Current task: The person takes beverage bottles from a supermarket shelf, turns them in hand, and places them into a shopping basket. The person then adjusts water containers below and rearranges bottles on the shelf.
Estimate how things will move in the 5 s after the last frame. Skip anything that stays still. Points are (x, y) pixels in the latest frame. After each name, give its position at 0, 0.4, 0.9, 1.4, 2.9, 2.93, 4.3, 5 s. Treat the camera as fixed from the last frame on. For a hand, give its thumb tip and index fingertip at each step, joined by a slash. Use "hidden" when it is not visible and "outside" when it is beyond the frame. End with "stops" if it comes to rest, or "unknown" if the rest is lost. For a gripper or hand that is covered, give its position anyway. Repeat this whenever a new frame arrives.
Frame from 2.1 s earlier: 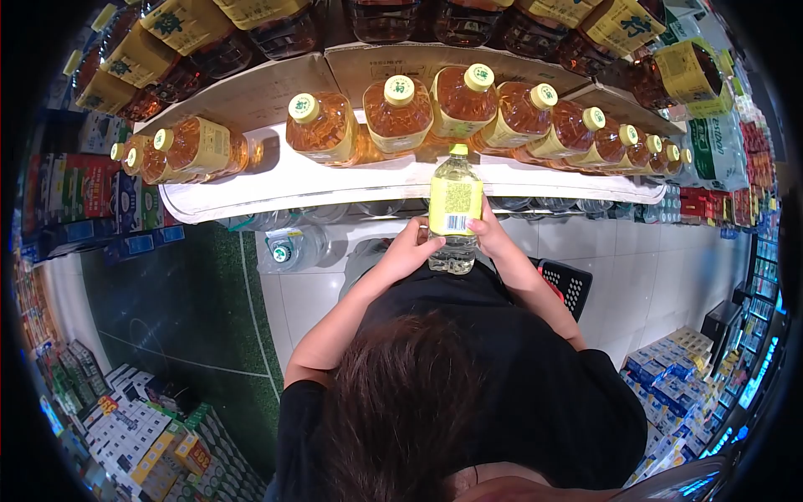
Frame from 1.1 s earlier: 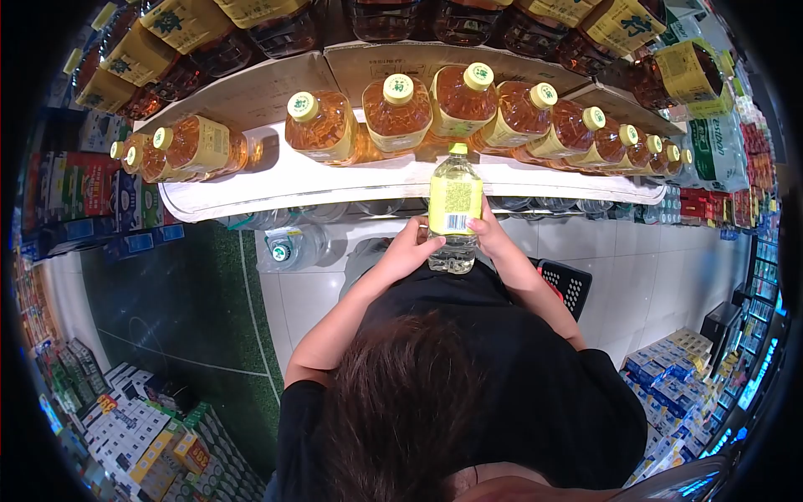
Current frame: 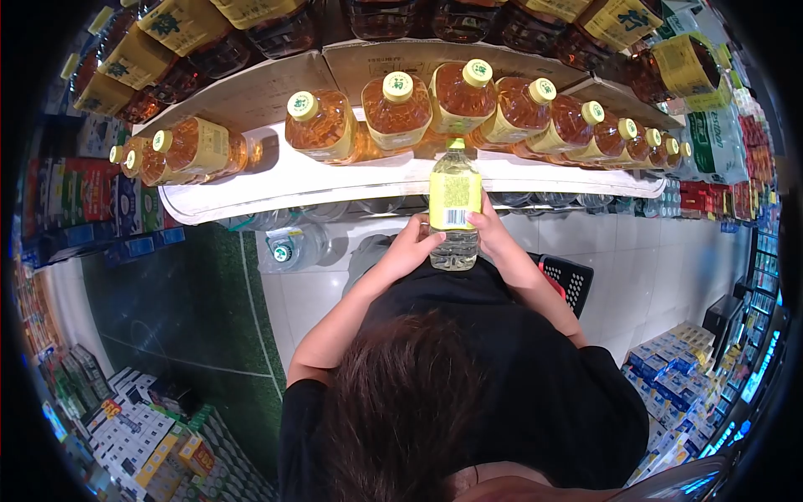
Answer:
clear bottle with lime-green label: (455, 205) (454, 207) (460, 250) (467, 286) (491, 310) (493, 307) (486, 286) (486, 286)
black shopping basket with red handle: (563, 284) (563, 284) (563, 284) (563, 284) (606, 339) (604, 337) hidden (604, 332)
left hand: (441, 236)/(434, 222) (431, 238)/(431, 225) (430, 273)/(435, 273) (481, 326)/(479, 293) (546, 326)/(552, 322) (546, 325)/(549, 320) unknown
right hand: (467, 214)/(462, 179) (450, 224)/(467, 187) (452, 263)/(467, 239) (499, 300)/(520, 292) (584, 362)/(581, 368) (584, 358)/(580, 364) (543, 309)/(541, 309) (531, 345)/(535, 343)

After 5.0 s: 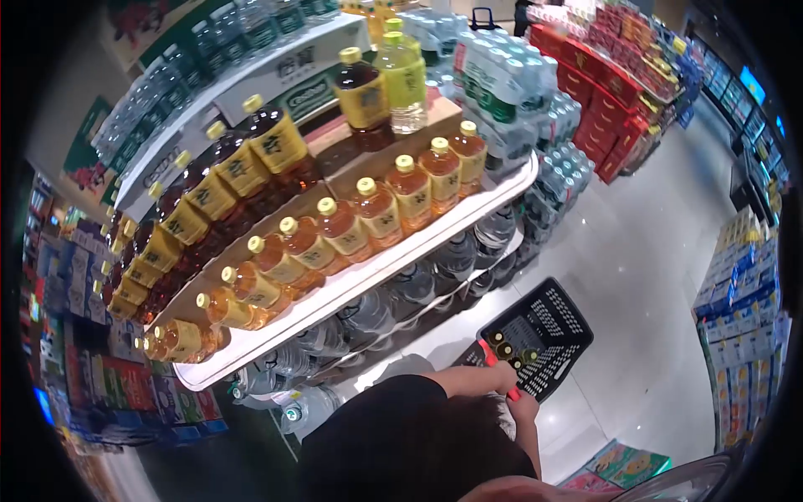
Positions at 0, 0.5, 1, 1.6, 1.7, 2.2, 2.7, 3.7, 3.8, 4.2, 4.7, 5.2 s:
black shopping basket with red handle: (533, 341) (475, 375) (432, 411) (418, 425) (412, 424) (393, 422) (379, 421) (381, 419) (379, 421) (381, 422) (389, 417) (392, 416)
amber tea bottle with yellow label: (151, 345) (151, 345) (151, 345) (151, 345) (151, 345) (151, 345) (151, 345) (151, 345) (151, 345) (158, 353) (159, 363) (175, 386)
left hand: (500, 388)/(500, 385) (445, 419)/(446, 415) (416, 447)/(419, 440) (379, 488)/(384, 479) outside (130, 501)/outside (129, 476)/(136, 477) (151, 349)/(144, 340) (148, 349)/(143, 342) (149, 344)/(140, 340) (147, 359)/(144, 357) (152, 393)/(156, 384)
right hand: (507, 397)/(515, 394) (456, 427)/(464, 427) (425, 452)/(435, 450) (410, 472)/(422, 469) (407, 469)/(417, 465) (392, 458)/(402, 455) (383, 459)/(393, 457) (387, 460)/(394, 456) (386, 460)/(393, 457) (386, 459)/(395, 457) (393, 457)/(403, 455) (393, 457)/(402, 456)

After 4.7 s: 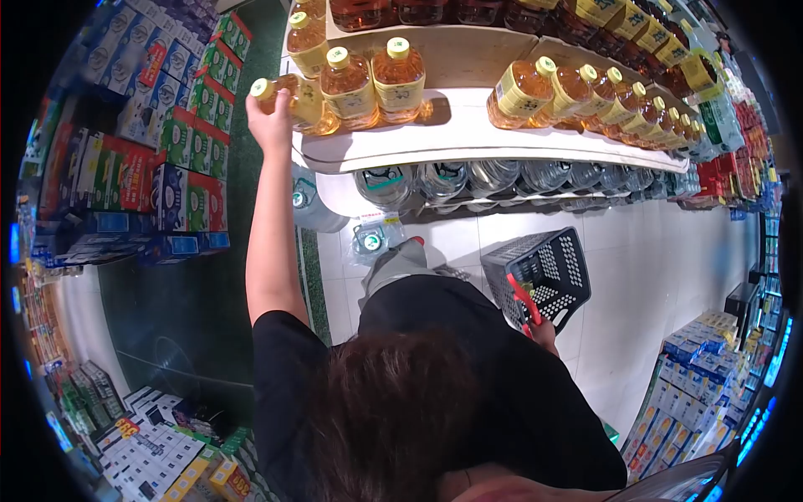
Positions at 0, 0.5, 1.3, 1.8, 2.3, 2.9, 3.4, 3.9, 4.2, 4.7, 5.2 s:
black shopping basket with red handle: (538, 279) (542, 277) (570, 219) stops
amber tea bottle with yellow label: (297, 104) (288, 155) (363, 191) (464, 266) (463, 225) (471, 179) (459, 156) (459, 143) stops
left hand: (283, 90)/(268, 86) (239, 159)/(252, 144) (306, 183)/(327, 166) (429, 240)/(444, 236) (471, 237)/(433, 195) (482, 178)/(437, 144) (464, 155)/(452, 140) (465, 141)/(449, 128) (453, 133)/(449, 127) stops
right hand: (530, 321)/(533, 322) (530, 321)/(533, 322) (539, 300)/(560, 285) (495, 303)/(512, 258) (505, 252)/(496, 223) (491, 200)/(484, 182) (489, 168)/(475, 161) (478, 160)/(476, 135) stops

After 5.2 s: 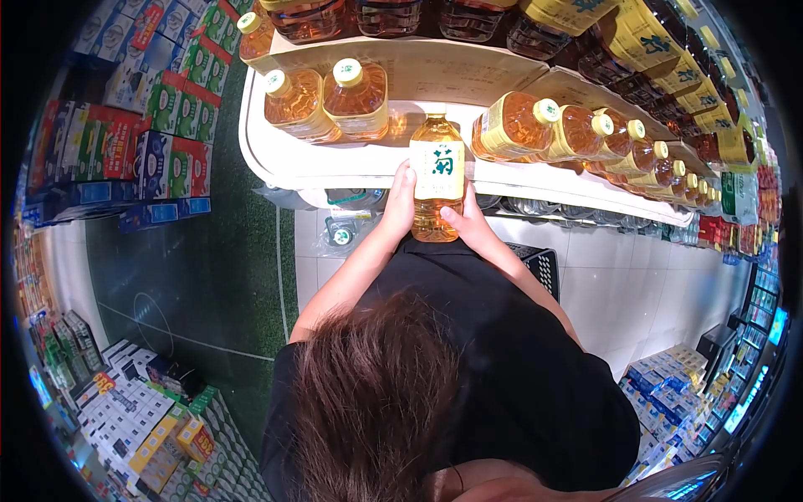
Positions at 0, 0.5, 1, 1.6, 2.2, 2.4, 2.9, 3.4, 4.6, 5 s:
amber tea bottle with yellow label: (437, 173) (437, 173) (433, 177) (436, 174) (436, 173) (437, 173) (444, 181) (438, 192) (429, 189) (435, 187)
amber tea bottle with yellow label: (300, 107) (300, 107) (300, 107) (282, 118) (301, 113) stops
left hand: (409, 169)/(420, 158) (411, 169)/(421, 158) (383, 152)/(367, 143) (256, 115)/(244, 87) (310, 109)/(270, 89) (309, 113)/(265, 91) (346, 182)/(319, 161) (396, 175)/(437, 162) (400, 170)/(421, 162) (405, 165)/(428, 162)
right hand: (440, 209)/(451, 172) (439, 210)/(452, 171) (440, 212)/(450, 178) (446, 203)/(449, 179) (446, 201)/(449, 178) (446, 200)/(449, 178) (465, 211)/(449, 185) (495, 214)/(440, 206) (453, 195)/(426, 192) (458, 194)/(432, 191)

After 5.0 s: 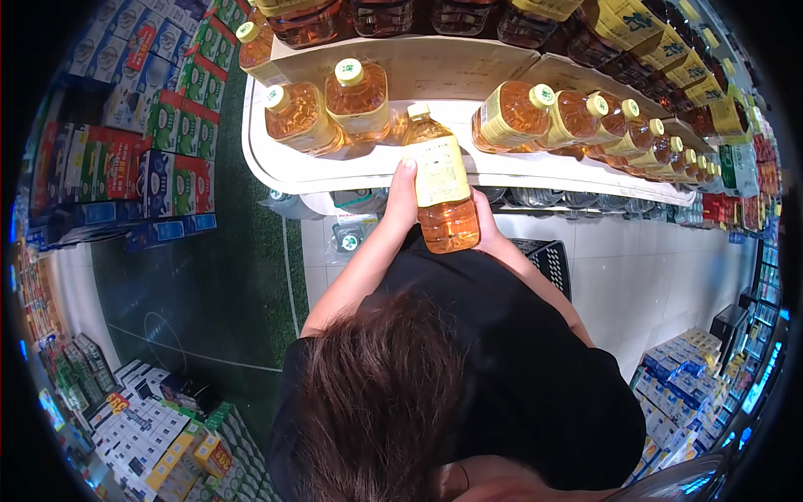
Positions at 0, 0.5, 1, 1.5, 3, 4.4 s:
black shopping basket with red handle: (543, 262) (543, 262) (543, 262) (543, 262) (543, 262) (566, 301)
amber tea bottle with yellow label: (440, 179) (442, 172) (439, 173) (438, 173) (473, 261) (533, 299)
left hand: (409, 160)/(431, 157) (410, 154)/(431, 153) (407, 154)/(429, 153) (409, 154)/(430, 152) (479, 278)/(491, 233) (521, 326)/(521, 317)
right hand: (464, 186)/(438, 185) (467, 180)/(440, 179) (466, 181)/(439, 181) (467, 180)/(439, 182) (522, 266)/(544, 242) (540, 307)/(547, 312)

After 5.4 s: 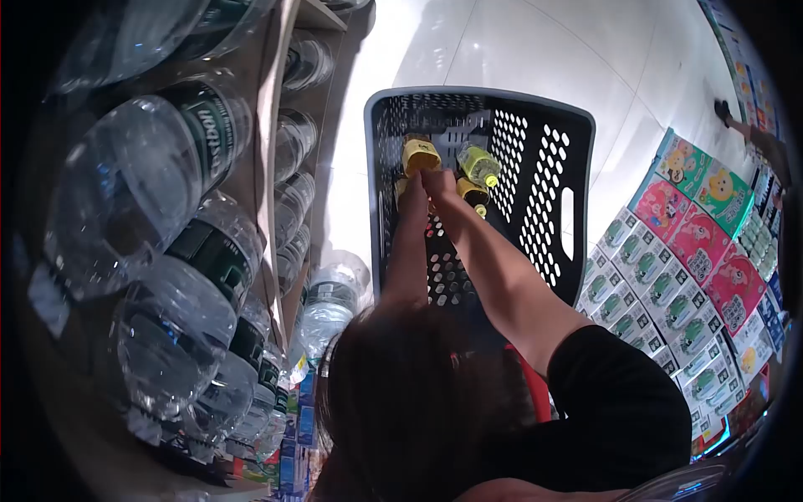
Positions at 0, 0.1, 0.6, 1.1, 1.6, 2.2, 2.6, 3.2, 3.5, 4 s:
black shopping basket with red handle: (481, 201) (481, 201) (481, 201) (481, 201) (476, 252) (459, 266) (450, 262) (438, 249) stops
left hand: (413, 172)/(424, 174) (415, 169)/(425, 170) (446, 179)/(448, 185) (378, 412)/(385, 393) (366, 411)/(361, 408) (380, 440)/(381, 433) (387, 431)/(390, 427) (369, 422)/(371, 415) (338, 401)/(338, 395) (314, 383)/(302, 376)
right hand: (418, 171)/(428, 182) (418, 169)/(430, 178) (435, 166)/(435, 184) (469, 332)/(475, 335) (427, 452)/(435, 438) (449, 461)/(456, 449) (461, 459)/(460, 450) (398, 458)/(399, 452) (377, 424)/(377, 415) (357, 393)/(360, 390)

